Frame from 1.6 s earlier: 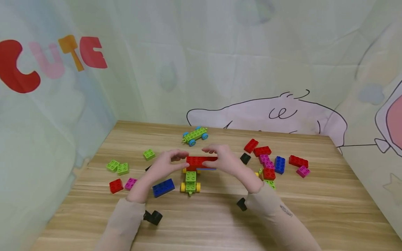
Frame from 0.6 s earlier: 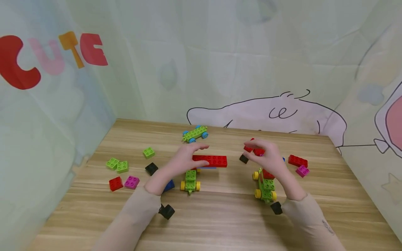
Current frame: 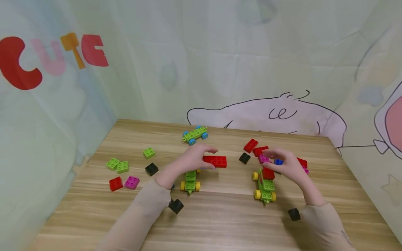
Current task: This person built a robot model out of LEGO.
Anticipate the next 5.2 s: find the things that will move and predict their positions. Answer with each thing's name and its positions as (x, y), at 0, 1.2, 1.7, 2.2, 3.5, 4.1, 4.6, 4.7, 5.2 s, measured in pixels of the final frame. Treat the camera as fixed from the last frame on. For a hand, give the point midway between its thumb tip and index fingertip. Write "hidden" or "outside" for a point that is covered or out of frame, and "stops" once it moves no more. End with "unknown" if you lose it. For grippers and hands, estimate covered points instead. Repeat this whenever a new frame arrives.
green wheeled LEGO assembly with long red beam: (192, 174) (192, 174) (194, 174) (200, 176) (204, 179) stops
green wheeled LEGO assembly with small red brick: (267, 182) (267, 182) (258, 179) (241, 178) (234, 179) stops
left hand: (209, 159) (209, 162) (211, 162) (217, 162) (223, 166) stops
right hand: (254, 158) (259, 173) (249, 169) (231, 168) (225, 171) (225, 171) (228, 165) stops

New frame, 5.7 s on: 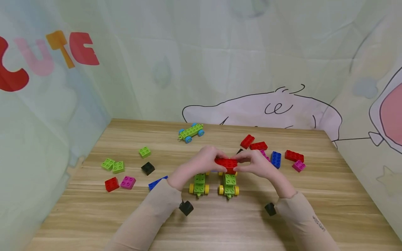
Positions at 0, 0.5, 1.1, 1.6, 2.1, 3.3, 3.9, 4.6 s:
left hand: (221, 165) (220, 165) (220, 165) (220, 165) (215, 159) (210, 161) (183, 151) (149, 153)
right hand: (224, 163) (224, 163) (224, 163) (224, 163) (224, 164) (222, 162) (213, 163) (212, 163)

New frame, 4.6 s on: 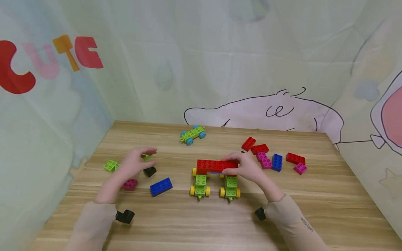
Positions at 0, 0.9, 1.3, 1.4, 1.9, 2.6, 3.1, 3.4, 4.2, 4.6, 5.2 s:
black square LEGO brick: (150, 171) (150, 171) (149, 169) (150, 169) (149, 169) (154, 165) (161, 158) (167, 153) (185, 150) (191, 152) (195, 156)
left hand: (151, 155) (146, 167) (146, 168) (147, 169) (147, 169) (151, 164) (157, 157) (163, 152) (182, 149) (187, 151) (191, 153)
right hand: (214, 165) (213, 165) (214, 165) (214, 165) (214, 164) (214, 165) (214, 165) (214, 165) (210, 161) (201, 156) (193, 155)

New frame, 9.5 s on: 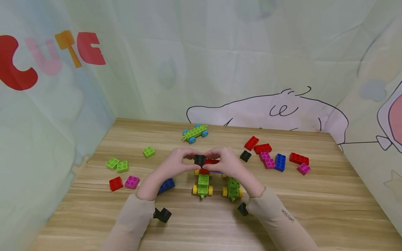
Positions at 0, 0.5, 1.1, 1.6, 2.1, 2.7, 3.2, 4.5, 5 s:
right hand: (195, 160) (195, 160) (218, 145) (237, 146) (239, 150) (237, 153) (236, 154) (241, 149) (239, 152)

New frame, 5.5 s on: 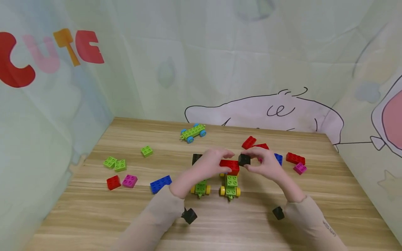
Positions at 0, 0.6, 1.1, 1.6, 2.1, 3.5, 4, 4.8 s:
left hand: (225, 162) (224, 161) (224, 161) (224, 162) (224, 162) (224, 162) (224, 162) (217, 156)

